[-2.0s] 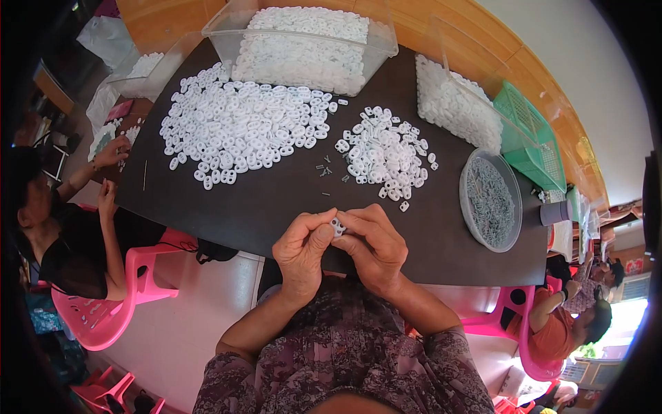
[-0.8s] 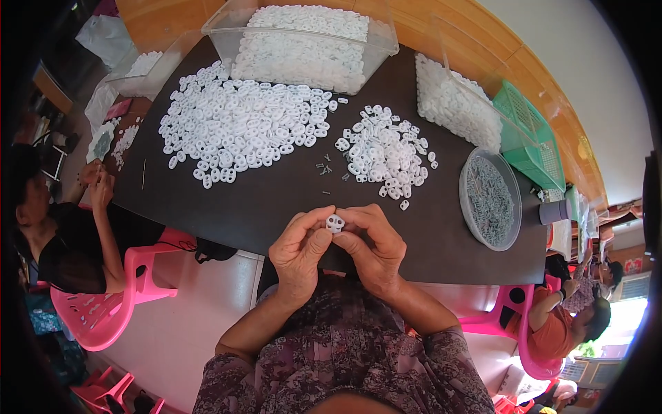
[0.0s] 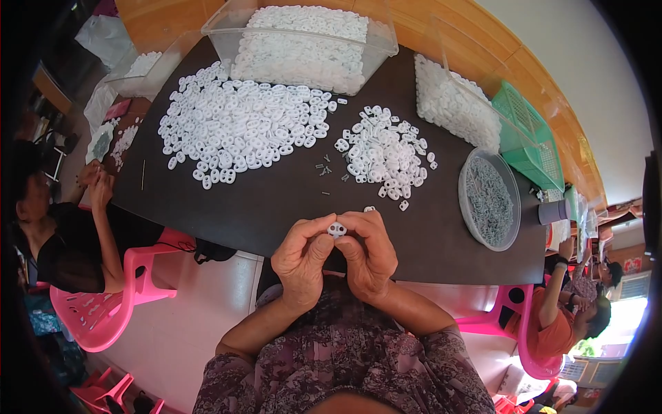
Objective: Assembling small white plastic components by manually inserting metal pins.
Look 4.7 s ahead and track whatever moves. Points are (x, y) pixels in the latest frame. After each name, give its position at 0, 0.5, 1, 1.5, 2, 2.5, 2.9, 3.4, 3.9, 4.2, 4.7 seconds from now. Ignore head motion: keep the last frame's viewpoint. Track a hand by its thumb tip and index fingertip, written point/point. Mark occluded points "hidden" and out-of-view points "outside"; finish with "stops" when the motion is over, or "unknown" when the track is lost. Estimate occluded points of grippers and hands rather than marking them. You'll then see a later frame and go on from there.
small white plastic insert: (403, 205) (403, 205) (403, 205) (403, 205) (403, 205) (403, 205) (403, 205) (392, 218) (357, 237) (334, 229) (313, 220)
left hand: (331, 238)/(330, 217) (333, 245)/(333, 227) (332, 246)/(332, 229) (326, 243)/(328, 227) (333, 230)/(331, 206) (340, 230)/(337, 209) (340, 233)/(338, 213) (342, 234)/(343, 218) (350, 239)/(353, 228) (334, 235)/(330, 225) (313, 222)/(314, 217)
right hand: (335, 237)/(341, 219) (340, 245)/(346, 224) (338, 245)/(345, 229) (335, 241)/(342, 228) (359, 222)/(361, 215) (498, 96)/(502, 91) (412, 200)/(417, 196) (398, 220)/(398, 217) (361, 239)/(359, 232) (351, 231)/(347, 220) (333, 199)/(334, 198)

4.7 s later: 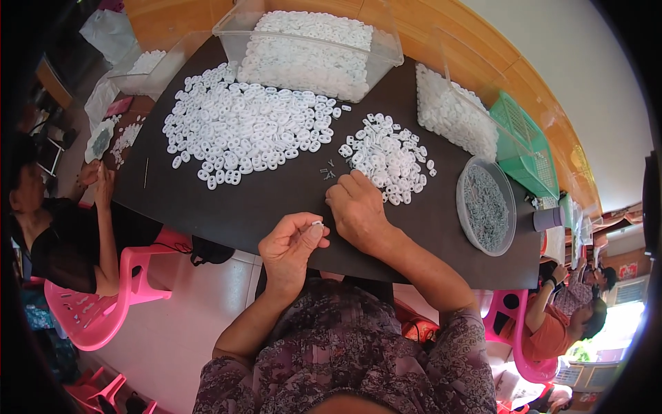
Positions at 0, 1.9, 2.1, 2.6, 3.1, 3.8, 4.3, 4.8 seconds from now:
small white plastic insert: (318, 223) (336, 227) (336, 225) (339, 220) (336, 221) (338, 221) stops
white oval plastic housing: (395, 198) (395, 198) (395, 198) (395, 198) (394, 206) (373, 218) (353, 220) (348, 222)
left hand: (317, 225)/(318, 219) (335, 230)/(338, 224) (335, 229)/(338, 222) (335, 223)/(339, 212) (333, 224)/(337, 212) (337, 224)/(340, 213) stops
right hand: (336, 203)/(337, 202) (342, 228)/(344, 222) (347, 227)/(349, 220) (406, 211)/(407, 202) (402, 214)/(403, 207) (379, 223)/(373, 226) (361, 220)/(355, 224) (355, 223)/(352, 226)

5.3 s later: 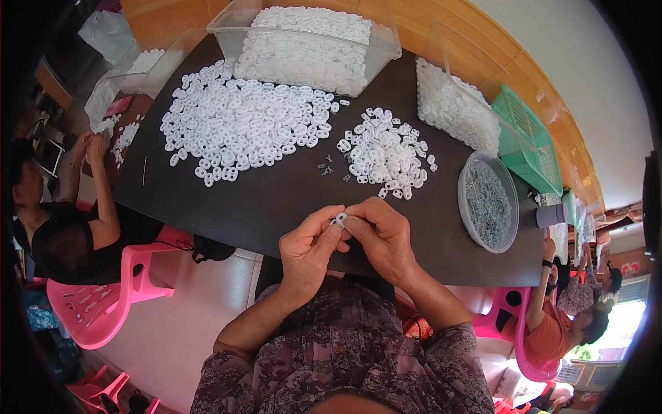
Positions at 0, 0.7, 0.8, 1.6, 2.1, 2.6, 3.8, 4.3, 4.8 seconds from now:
small white plastic insert: (336, 223) (336, 227) (336, 227) (338, 227) (339, 231) (341, 237) (340, 238) (337, 239) (334, 236)
white oval plastic housing: (341, 218) (339, 222) (339, 222) (341, 221) (343, 225) (343, 227) (342, 231) (338, 233) (335, 229)
left hand: (337, 227)/(341, 207) (335, 230)/(338, 207) (335, 230)/(338, 207) (331, 227)/(337, 206) (333, 229)/(339, 208) (336, 233)/(340, 214) (335, 236)/(335, 220) (330, 237)/(332, 224) (325, 234)/(328, 221)
right hand: (351, 221)/(349, 217) (353, 220)/(347, 216) (352, 221)/(347, 217) (343, 236)/(348, 214) (343, 239)/(348, 216) (351, 232)/(348, 222) (338, 246)/(346, 222) (333, 248)/(343, 223) (334, 243)/(341, 220)

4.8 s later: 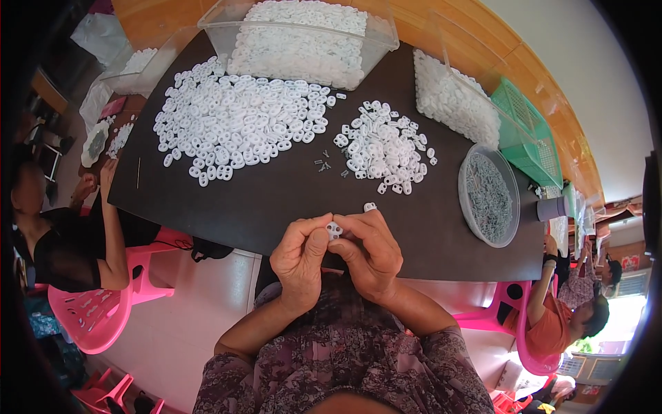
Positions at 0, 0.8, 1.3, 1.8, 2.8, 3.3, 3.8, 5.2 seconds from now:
right hand: (333, 241)/(339, 218) (346, 230)/(342, 220) (344, 229)/(342, 218) (345, 227)/(343, 217) (332, 241)/(338, 217) (332, 245)/(337, 221) (332, 246)/(338, 224) (327, 247)/(336, 226)

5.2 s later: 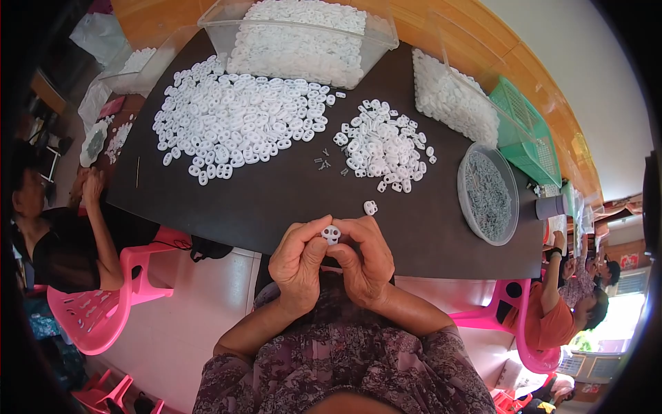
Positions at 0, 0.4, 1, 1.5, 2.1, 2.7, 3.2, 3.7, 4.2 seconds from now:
left hand: (324, 240)/(325, 219) (327, 245)/(328, 226) (323, 249)/(326, 229) (322, 251)/(326, 233) (322, 245)/(327, 228) (327, 226)/(326, 204) (331, 226)/(331, 210) stops
right hand: (327, 245)/(337, 224) (327, 249)/(340, 228) (323, 251)/(337, 230) (324, 249)/(336, 232) (326, 245)/(335, 230) (484, 107)/(486, 104) (439, 137)/(434, 130) (394, 196)/(390, 192) (393, 194)/(391, 191)

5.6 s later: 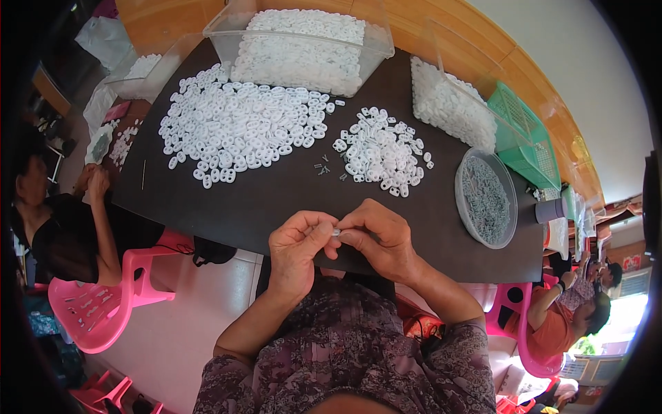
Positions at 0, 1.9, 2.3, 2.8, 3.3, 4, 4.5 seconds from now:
small white plastic insert: (336, 232) (323, 227) (322, 227) (322, 225) (321, 218) (327, 224) (329, 227)
small metal spring pin: (342, 177) hidden hidden hidden (329, 220) (337, 222) (337, 227)
right hand: (344, 234)/(343, 227) (339, 169)/(340, 169) (340, 170)/(339, 169) (338, 179)/(335, 170) (337, 223)/(335, 214) (342, 224)/(344, 211) (344, 226)/(346, 213)

